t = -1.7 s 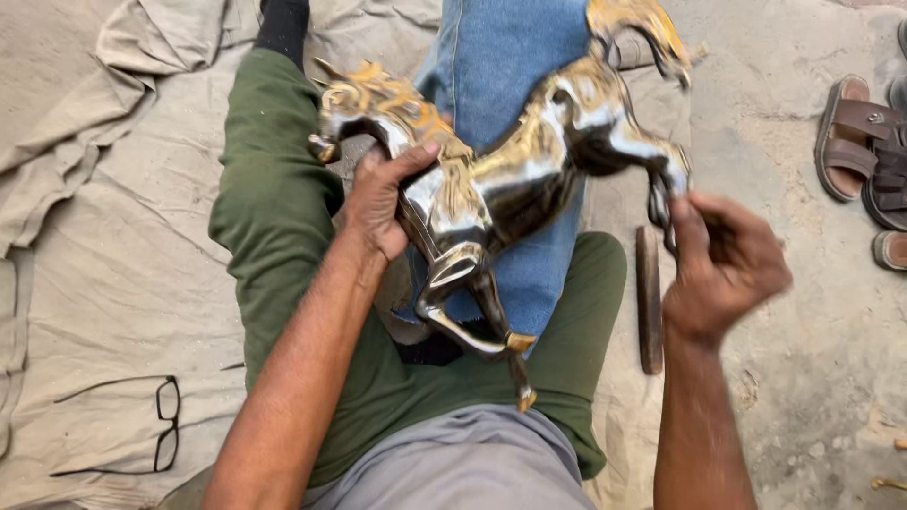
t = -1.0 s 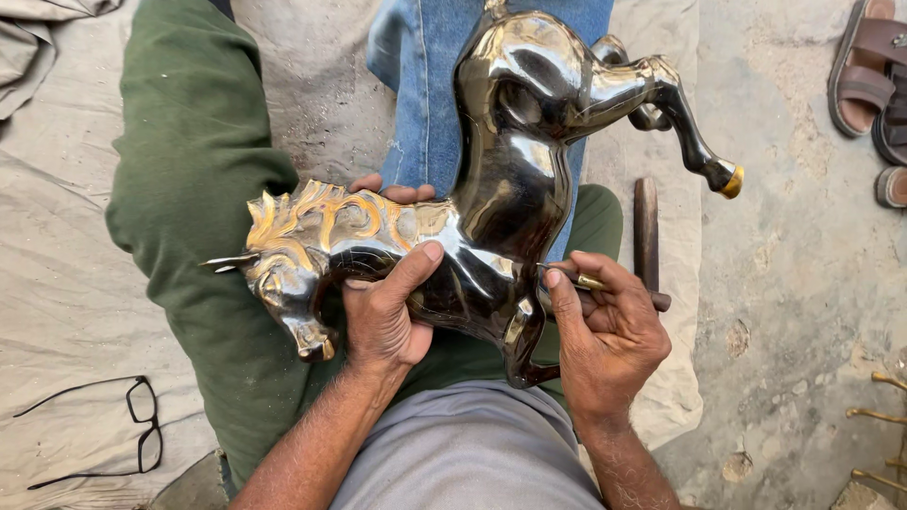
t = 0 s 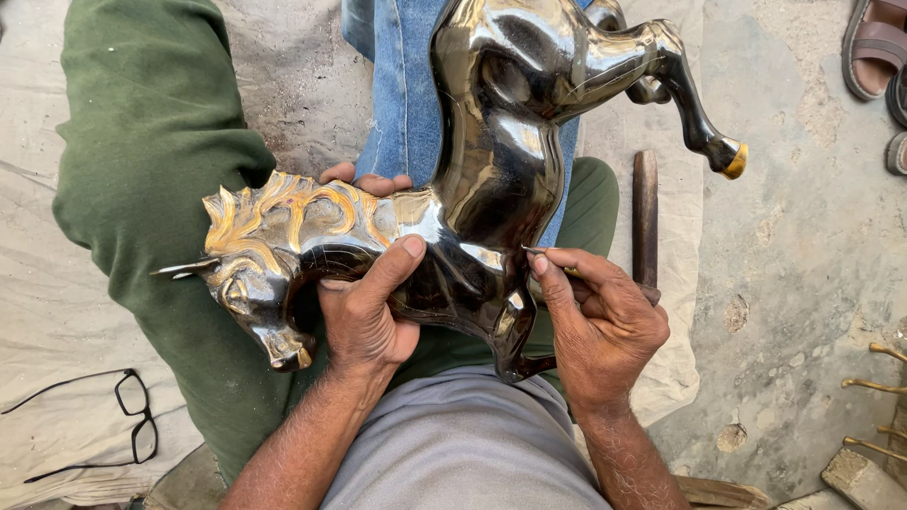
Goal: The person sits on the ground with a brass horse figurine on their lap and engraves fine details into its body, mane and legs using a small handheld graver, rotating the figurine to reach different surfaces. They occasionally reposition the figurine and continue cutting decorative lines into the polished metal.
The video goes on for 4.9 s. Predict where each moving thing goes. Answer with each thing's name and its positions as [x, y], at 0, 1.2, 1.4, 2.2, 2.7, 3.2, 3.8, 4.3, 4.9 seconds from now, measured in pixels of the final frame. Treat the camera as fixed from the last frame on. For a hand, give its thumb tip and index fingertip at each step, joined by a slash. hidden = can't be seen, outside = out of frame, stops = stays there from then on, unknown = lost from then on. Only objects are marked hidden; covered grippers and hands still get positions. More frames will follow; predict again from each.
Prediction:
dark polished brass horse figurine: [485, 191] [482, 196] [481, 192] [476, 182] [485, 174] stops
wooden-handled graver: [581, 272] [600, 308] [597, 329] [585, 348] [583, 342] [577, 349] [575, 351] [575, 331] [612, 321]
left hand: [419, 252]/[345, 167] [415, 250]/[345, 168] [413, 248]/[343, 167] [406, 226]/[341, 146] [406, 213]/[343, 148] [405, 211]/[371, 158] [404, 207]/[391, 178] [409, 210]/[381, 158] [406, 212]/[357, 142]
right hand: [544, 267]/[554, 248] [559, 312]/[563, 300] [556, 322]/[564, 313] [549, 336]/[557, 329] [543, 329]/[552, 321] [536, 337]/[543, 332] [524, 348]/[530, 348] [531, 358]/[527, 344] [554, 333]/[556, 326]

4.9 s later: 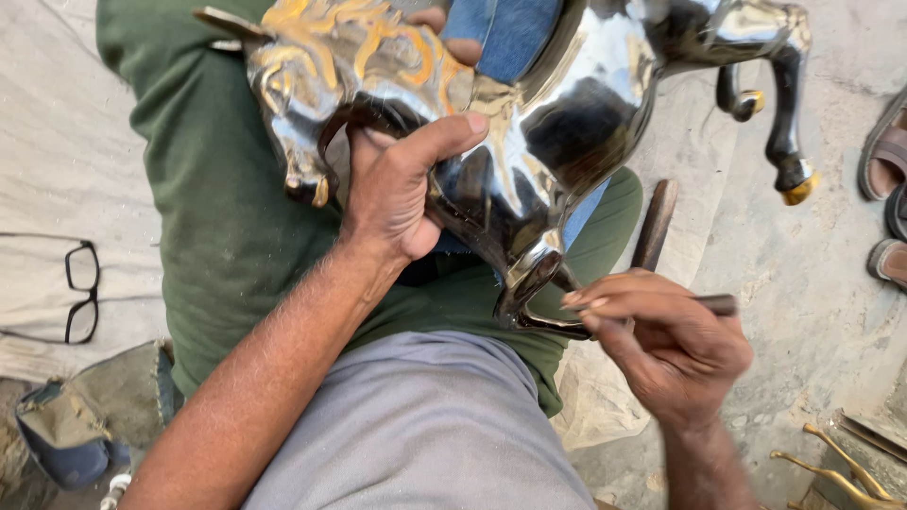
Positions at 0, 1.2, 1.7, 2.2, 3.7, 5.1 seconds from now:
wooden-handled graver: [652, 306] [627, 235] [626, 236] [626, 252] [617, 310] [580, 307]
left hand: [473, 129]/[441, 37] [472, 143]/[425, 32] [474, 143]/[429, 33] [477, 143]/[428, 31] [478, 144]/[428, 43] [498, 139]/[447, 43]
right hand: [582, 307]/[590, 298] [590, 209]/[608, 194] [585, 220]/[603, 203] [584, 239]/[600, 224] [571, 286]/[588, 276] [534, 295]/[540, 283]

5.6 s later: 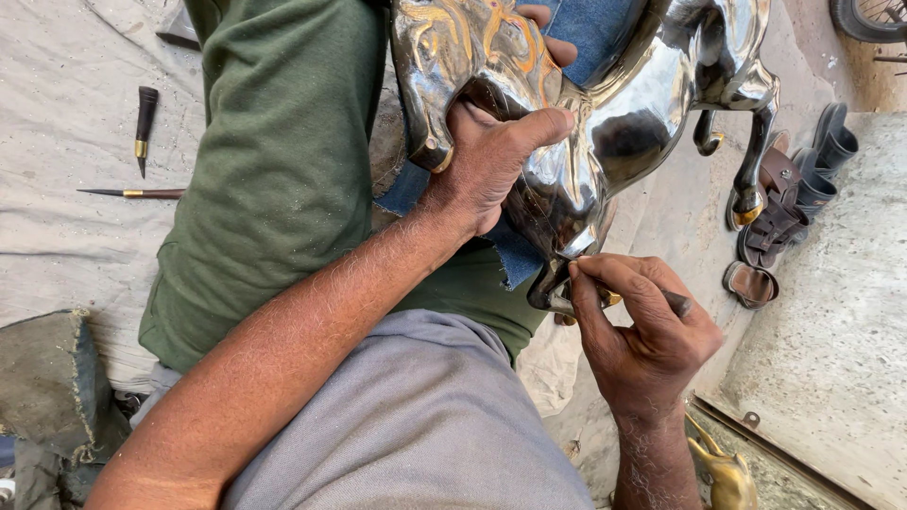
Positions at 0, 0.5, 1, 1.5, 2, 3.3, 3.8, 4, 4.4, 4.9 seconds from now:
wooden-handled graver: [624, 280] [622, 303] [608, 323] [601, 318] [600, 324] [568, 244] [563, 248] [558, 248] [561, 251] [624, 283]
left hand: [569, 129]/[538, 31] [563, 127]/[550, 51] [555, 129]/[551, 65] [555, 131]/[549, 75] [551, 132]/[548, 72] [569, 51]/outside [566, 57]/[594, 3] [565, 59]/[590, 11] [566, 61]/[589, 15] [558, 60]/[583, 11]
right hand: [575, 271]/[587, 260] [570, 287]/[584, 288] [572, 307]/[589, 306] [555, 303]/[574, 299] [549, 313]/[567, 307] [505, 253]/[516, 244] [499, 257]/[509, 244] [499, 256]/[506, 248] [502, 258]/[508, 251] [563, 266]/[577, 264]

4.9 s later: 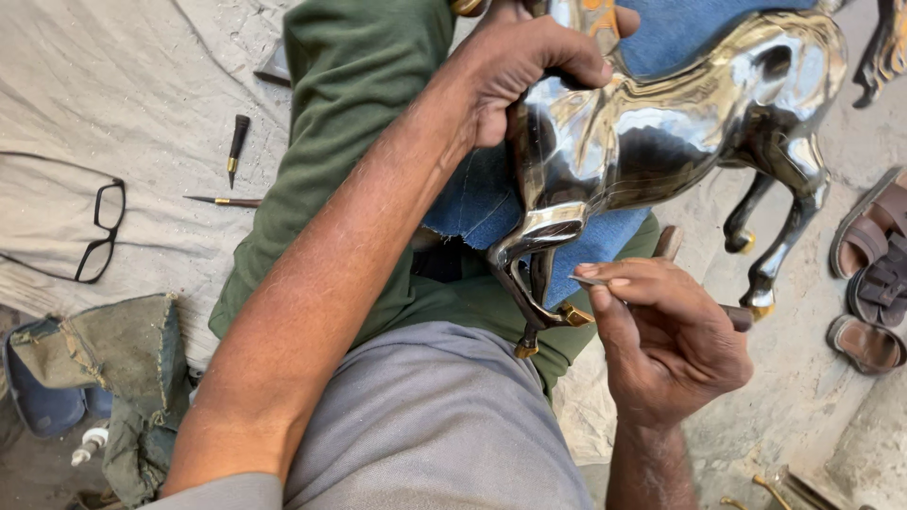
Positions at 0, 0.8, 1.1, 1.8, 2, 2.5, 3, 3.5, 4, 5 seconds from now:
dark polished brass horse figurine: [659, 135] [677, 134] [680, 134] [669, 138] [668, 135] [661, 138] [656, 141] [650, 147] [647, 149] [665, 151]
wooden-handled graver: [659, 299] [661, 305] [661, 294] [638, 328] [635, 323] [632, 325] [619, 341] [612, 334] [604, 340] [674, 323]
left hand: [597, 71]/[627, 24] [611, 123]/[621, 50] [620, 120]/[624, 37] [601, 116]/[570, 65] [601, 115]/[566, 59] [593, 120]/[565, 76] [589, 122]/[570, 85] [583, 124]/[565, 98] [577, 125]/[558, 96] [596, 162]/[572, 53]
right hand: [592, 278]/[607, 276] [598, 278]/[616, 269] [601, 270]/[613, 261] [598, 305]/[617, 302] [591, 294]/[612, 291] [587, 297]/[604, 293] [578, 311]/[591, 315] [584, 315]/[596, 314] [570, 316]/[583, 319] [632, 295]/[652, 290]

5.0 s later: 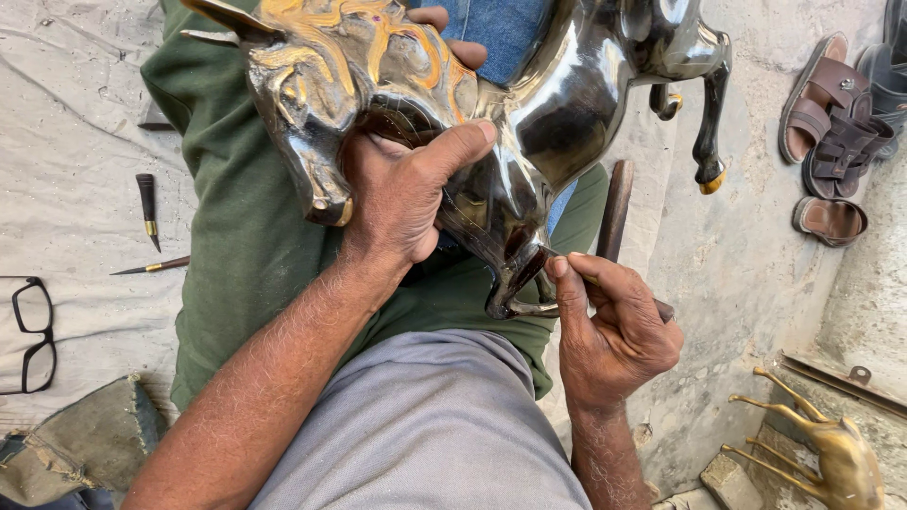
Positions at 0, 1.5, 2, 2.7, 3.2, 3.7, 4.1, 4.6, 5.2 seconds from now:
dark polished brass horse figurine: [550, 116] [534, 115] [545, 113] [546, 119] [543, 119] [540, 116] [524, 104] [540, 92] [537, 85]
wooden-handled graver: [607, 280] [584, 306] [606, 261] [603, 264] [596, 279] [597, 293] [718, 202] [739, 100] [750, 99]
left hand: [487, 144]/[429, 38] [484, 138]/[433, 44] [492, 142]/[433, 34] [488, 139]/[449, 54] [488, 140]/[463, 73] [482, 139]/[432, 33] [454, 68]/outside [490, 35]/outside [503, 14]/outside
right hand: [563, 263]/[578, 254] [544, 283]/[556, 279] [567, 246]/[583, 233] [560, 249]/[576, 237] [545, 261]/[560, 251] [561, 274]/[573, 271] [679, 187]/[699, 180] [693, 100]/[728, 73] [688, 90]/[716, 75]

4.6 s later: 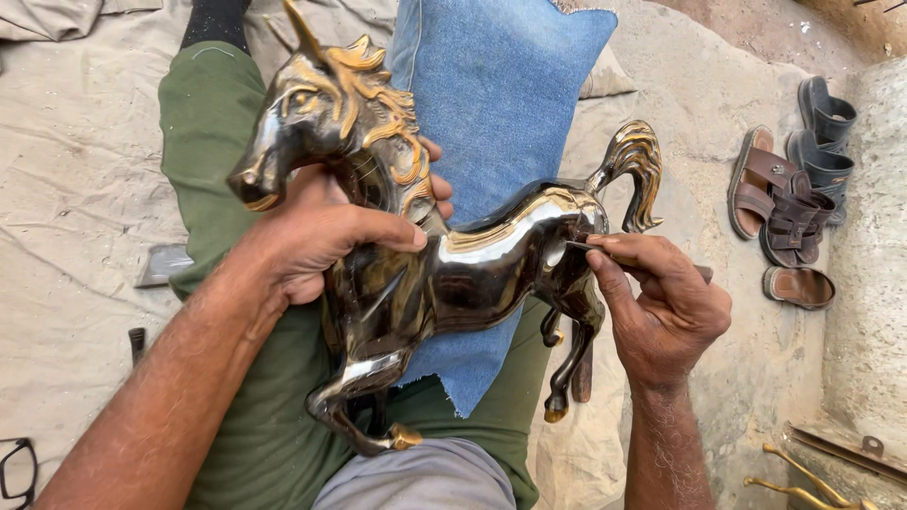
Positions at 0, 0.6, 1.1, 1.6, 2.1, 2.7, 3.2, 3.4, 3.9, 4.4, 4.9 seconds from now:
wooden-handled graver: [638, 259] [642, 264] [640, 260] [641, 260] [630, 275] [621, 295] [610, 316] [633, 289] [618, 268] stops
left hand: [418, 236]/[432, 156] [425, 222]/[429, 157] [425, 223]/[430, 156] [425, 223]/[429, 154] [424, 222]/[429, 153] [427, 222]/[429, 159] [427, 220]/[427, 158] [425, 220]/[427, 160] stops
right hand: [603, 257]/[623, 239] [595, 253]/[611, 246] [593, 248]/[608, 247] [594, 249]/[606, 250] [591, 258]/[603, 255] [581, 278]/[593, 277] [575, 292]/[582, 298] [602, 270]/[612, 270] [592, 248]/[605, 245] [592, 246]/[603, 242] [588, 243]/[596, 244]

